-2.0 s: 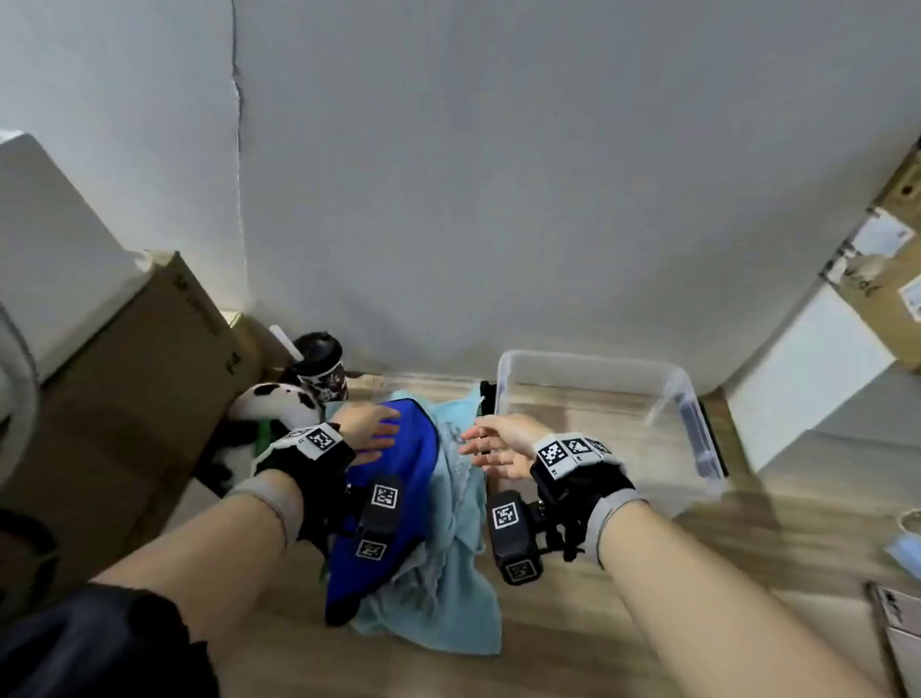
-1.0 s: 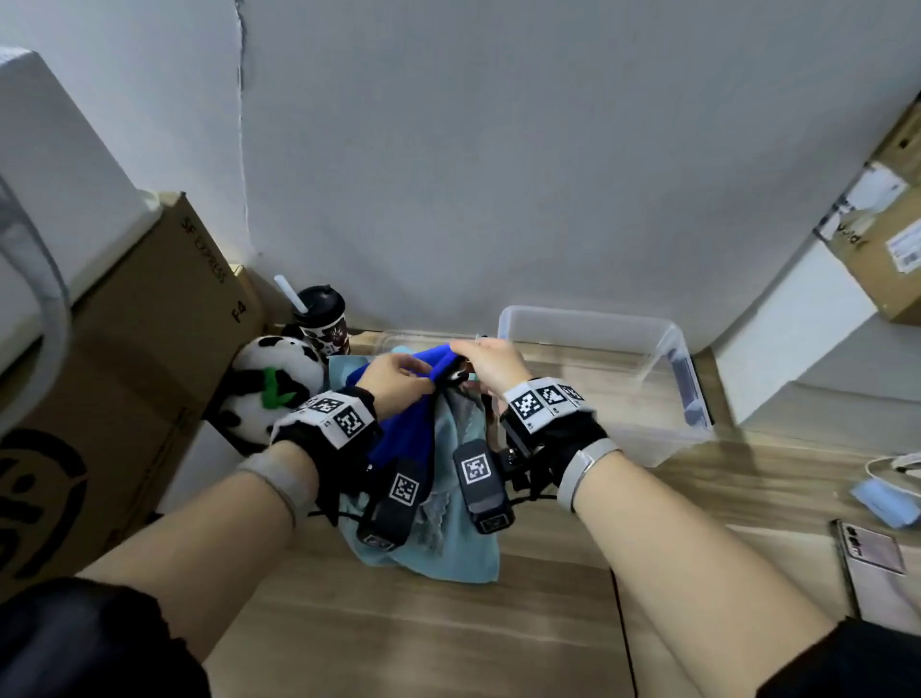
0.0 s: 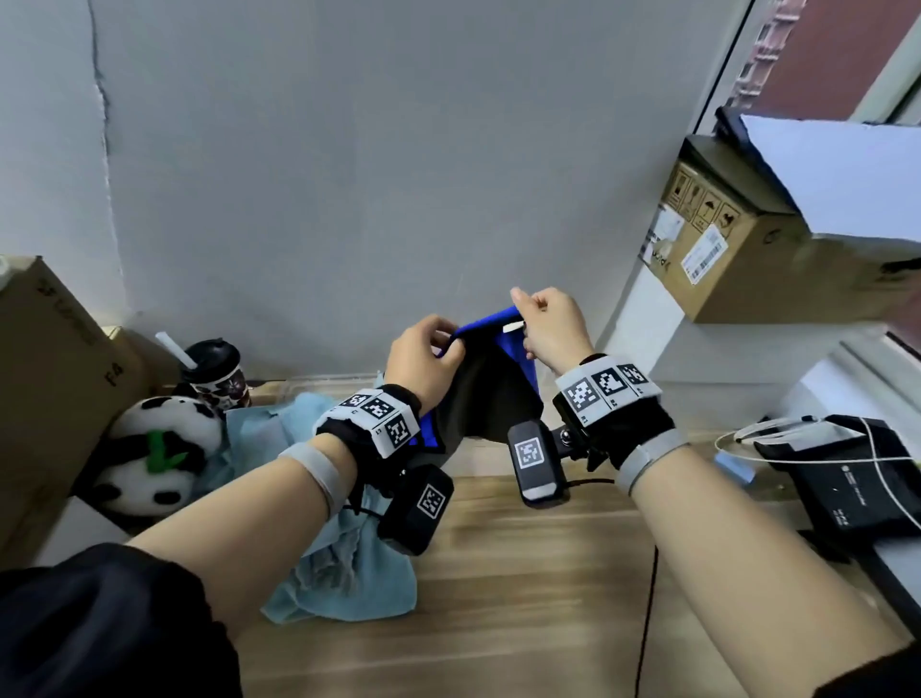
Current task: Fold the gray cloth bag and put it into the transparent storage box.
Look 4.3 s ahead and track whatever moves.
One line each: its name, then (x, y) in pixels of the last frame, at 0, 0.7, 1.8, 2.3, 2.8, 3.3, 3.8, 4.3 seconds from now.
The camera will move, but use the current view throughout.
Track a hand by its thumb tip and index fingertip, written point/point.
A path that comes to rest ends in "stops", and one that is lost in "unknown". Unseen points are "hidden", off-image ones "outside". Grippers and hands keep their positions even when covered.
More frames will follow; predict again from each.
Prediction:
gray and blue cloth bag: (485, 384) (496, 376) (524, 428) (507, 570) (506, 603) (510, 593) (520, 569) (536, 548)
left hand: (460, 339)/(462, 336) (505, 302)/(503, 328) (443, 360)/(443, 371) (440, 541)/(442, 559) (424, 554)/(430, 552) (431, 530)/(438, 520) (444, 574)/(447, 568) (466, 563)/(477, 540)
right hand: (513, 287)/(526, 314) (517, 326)/(545, 336) (636, 372)/(631, 372) (596, 589)/(594, 593) (597, 609)/(596, 604) (600, 576)/(599, 576) (586, 528)/(590, 523) (505, 575)/(505, 581)

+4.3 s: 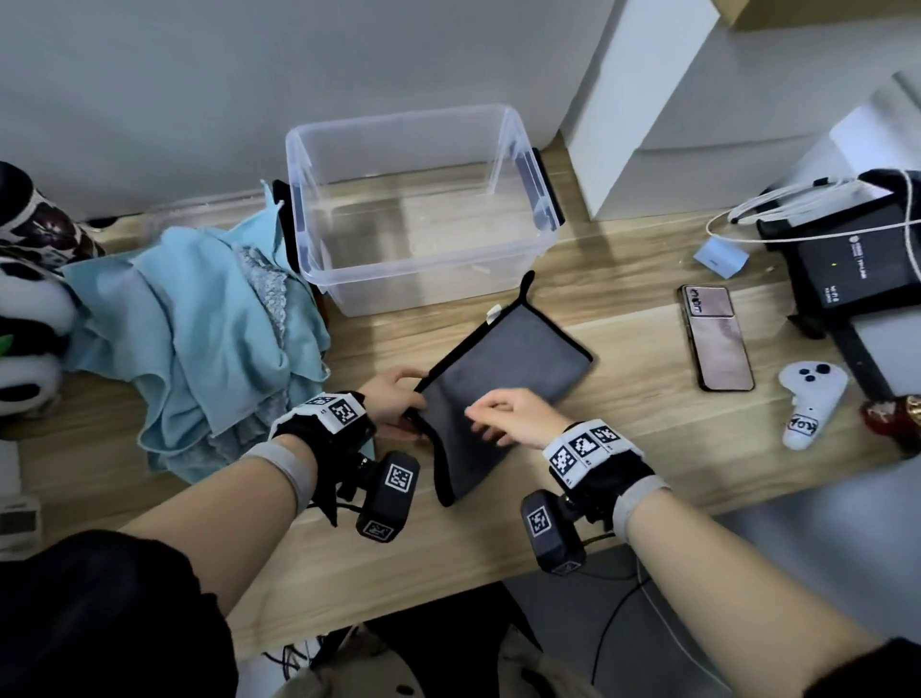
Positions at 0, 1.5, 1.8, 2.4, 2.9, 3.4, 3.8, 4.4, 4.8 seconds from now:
gray and blue cloth bag: (499, 380) (498, 400) (497, 395) (499, 391) (497, 397) (483, 405) (490, 403) (487, 388) (484, 389)
left hand: (421, 406)/(431, 380) (440, 432)/(428, 437) (444, 428)/(438, 429) (478, 432)/(470, 405) (455, 405)/(441, 397) (448, 411)/(439, 415) (478, 391)/(461, 377) (448, 376)/(434, 359) (449, 380)/(422, 349)
right hand: (467, 412)/(466, 417) (519, 443)/(540, 453) (495, 442)/(507, 431) (512, 438)/(499, 424) (529, 420)/(542, 406) (499, 450)/(501, 410) (517, 427)/(503, 415) (514, 380)/(533, 371) (516, 378)/(527, 384)

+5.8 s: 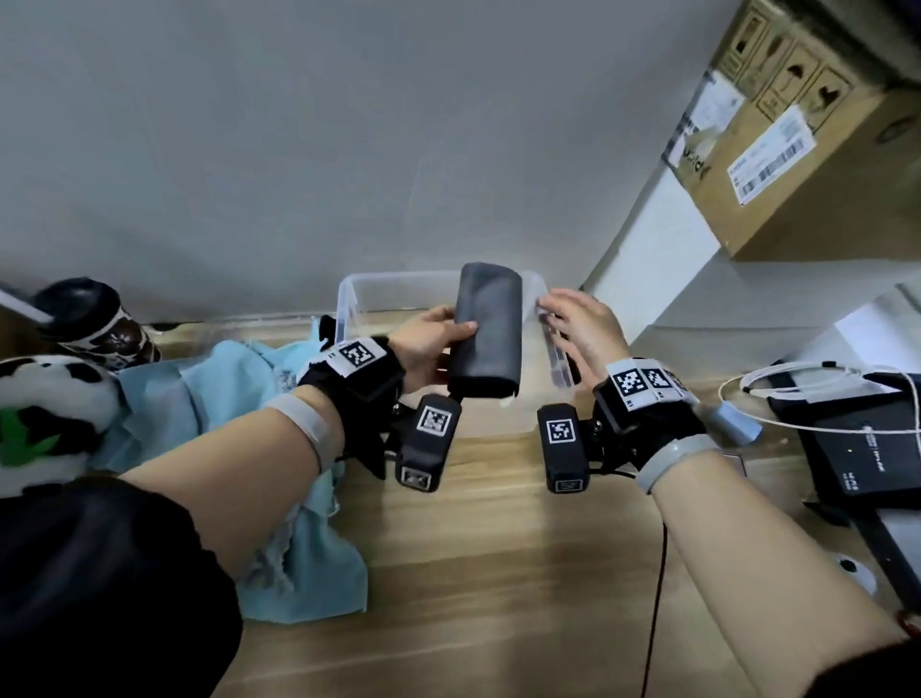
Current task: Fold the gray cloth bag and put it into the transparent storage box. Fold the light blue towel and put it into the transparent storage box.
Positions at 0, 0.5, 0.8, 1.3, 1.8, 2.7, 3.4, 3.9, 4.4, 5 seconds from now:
gray and blue cloth bag: (488, 330) (501, 352) (509, 365) (506, 373) stops
light blue towel: (216, 391) (216, 391) (216, 391) (216, 391) (216, 391) (268, 414) (413, 370) (488, 422) (505, 418) (506, 421)
left hand: (477, 329)/(480, 317) (485, 356)/(492, 352) (500, 373)/(500, 364) (467, 363)/(486, 356) (302, 389)/(312, 389) (179, 514)/(169, 495) (323, 344)/(341, 357) (374, 339)/(365, 358) (395, 391)/(376, 364) (367, 349)/(371, 362)
right hand: (545, 300)/(542, 291) (571, 329)/(555, 330) (567, 332)/(559, 325) (583, 345)/(576, 331) (449, 421)/(427, 416) (281, 485)/(285, 497) (416, 284)/(421, 321) (542, 461)/(546, 439) (620, 403)/(627, 395) (637, 431)/(633, 399)

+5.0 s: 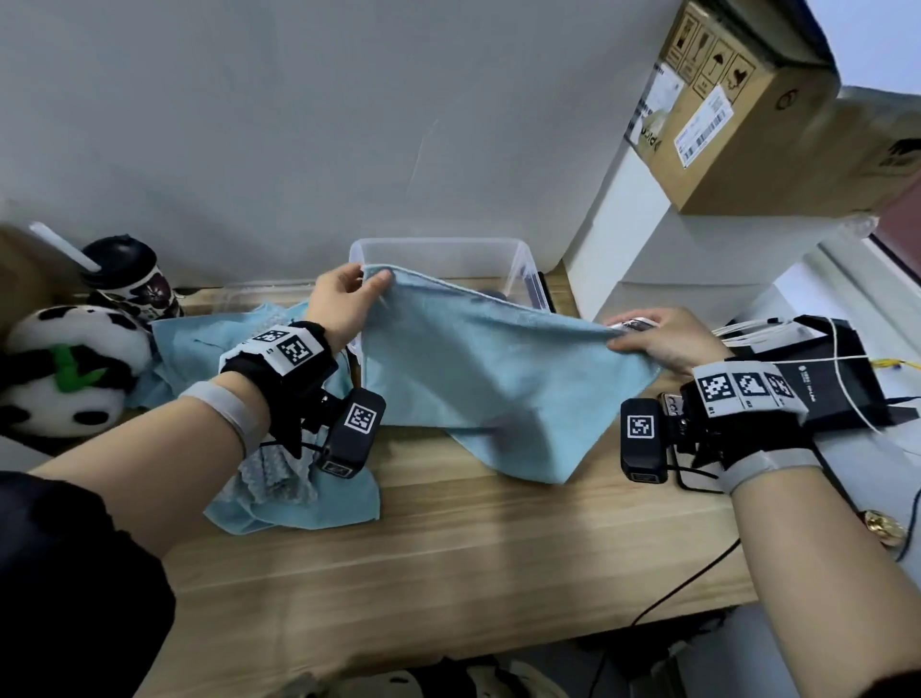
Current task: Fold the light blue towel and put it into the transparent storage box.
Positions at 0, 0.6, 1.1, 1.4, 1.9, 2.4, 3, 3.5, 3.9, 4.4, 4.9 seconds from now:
light blue towel: (497, 371) (512, 311) (473, 479) (474, 502) (473, 494) (475, 495) (513, 447) (532, 436) (519, 445) (522, 441) (534, 447)
left hand: (388, 273)/(392, 281) (358, 203)/(351, 231) (381, 465)/(375, 482) (380, 449)/(381, 456) (393, 401)/(387, 417) (407, 431)/(393, 423) (426, 461)/(433, 444) (468, 428)/(485, 433) (445, 468)/(453, 462) (450, 424)/(441, 445) (461, 452)/(462, 420)
right hand: (604, 340)/(601, 319) (674, 244)/(653, 248) (578, 520)/(569, 519) (574, 514)/(562, 506) (582, 468)/(580, 466) (578, 482)/(583, 485) (481, 443)/(480, 456) (483, 507)/(497, 470) (526, 508)/(527, 524) (496, 514)/(508, 504) (551, 461)/(562, 468)

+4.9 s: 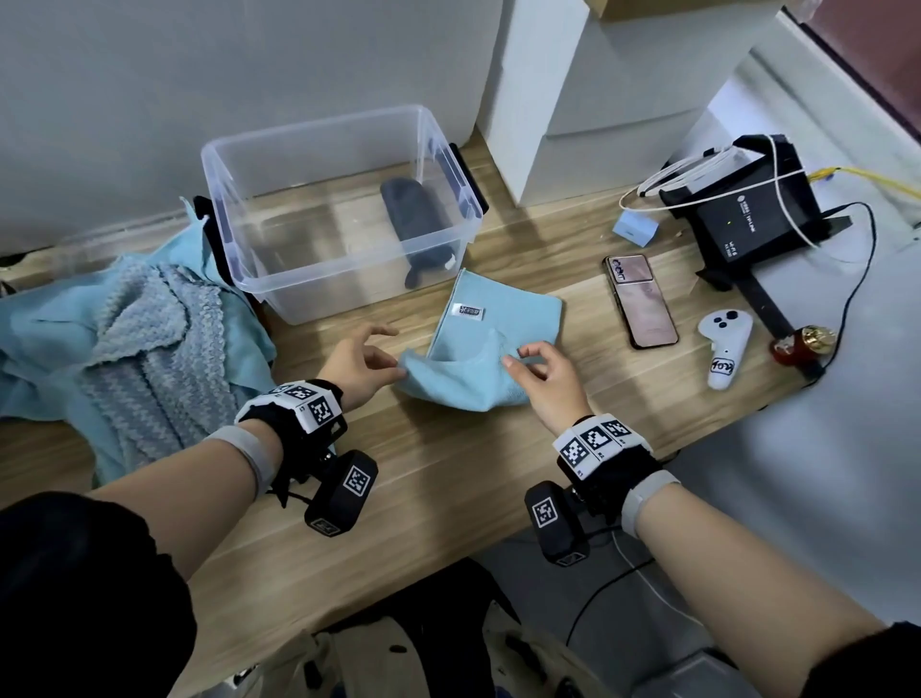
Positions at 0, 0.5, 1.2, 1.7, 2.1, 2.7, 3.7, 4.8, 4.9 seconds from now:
light blue towel: (485, 345) (502, 377) (500, 377) (500, 377) (498, 379) (486, 385) (476, 373) (446, 391) (455, 392)
left hand: (405, 372)/(399, 337) (436, 415)/(428, 406) (440, 397)/(435, 399) (452, 415)/(441, 409) (448, 411)/(438, 415) (436, 423)/(426, 426) (429, 395)/(418, 394) (402, 382)/(400, 398) (376, 367)/(387, 396)
right hand: (503, 357)/(515, 362) (527, 432)/(540, 426) (547, 424)/(542, 436) (540, 425)/(536, 425) (541, 421)/(553, 437) (521, 415)/(542, 404) (496, 405)/(502, 393) (471, 396)/(468, 387) (465, 386)/(468, 378)

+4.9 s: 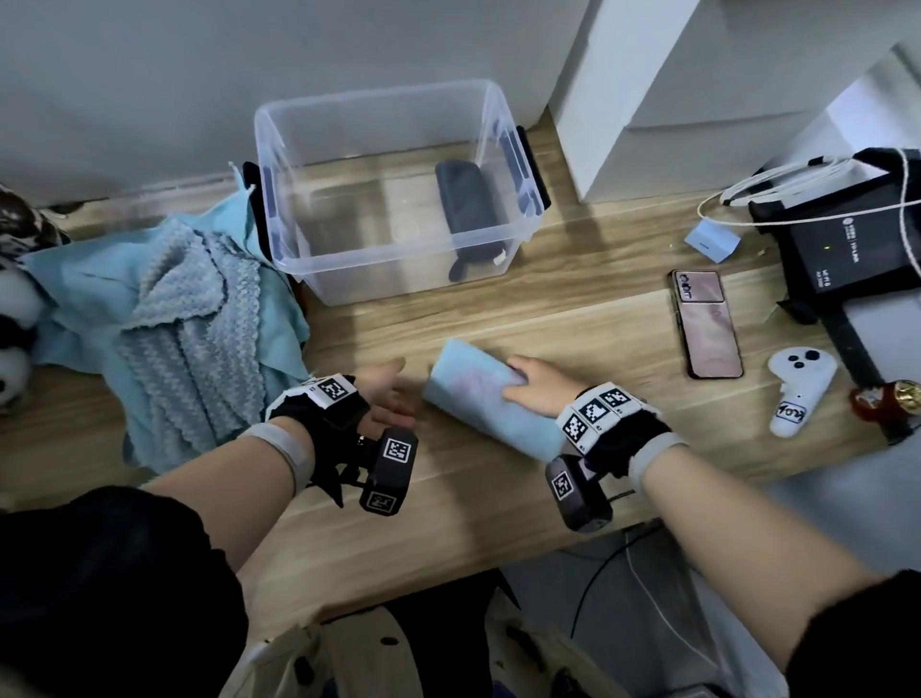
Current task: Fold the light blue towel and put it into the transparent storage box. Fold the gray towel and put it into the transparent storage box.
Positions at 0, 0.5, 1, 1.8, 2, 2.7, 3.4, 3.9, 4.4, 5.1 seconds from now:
light blue towel: (489, 400) (460, 413) (431, 364) (402, 171) (416, 192) (409, 213) stops
gray textured towel: (194, 331) (194, 331) (194, 331) (194, 331) (194, 331) (194, 331) (194, 331) (212, 334) (262, 336) (451, 332)
left hand: (410, 363)/(417, 395) (423, 377)/(426, 412) (424, 376)/(428, 348) (386, 182)/(387, 171) (398, 203)/(396, 184) (389, 185)/(391, 191) (163, 337)/(160, 343) (159, 386)/(146, 399) (109, 177)/(108, 166) (384, 280)/(363, 283)
right hand: (500, 396)/(504, 388) (466, 407)/(478, 402) (503, 311)/(504, 307) (561, 159)/(557, 153) (553, 164)/(547, 158) (555, 159)/(557, 145) (338, 339)/(316, 347) (229, 358)/(245, 366) (185, 195)/(187, 219) (453, 236)/(461, 233)

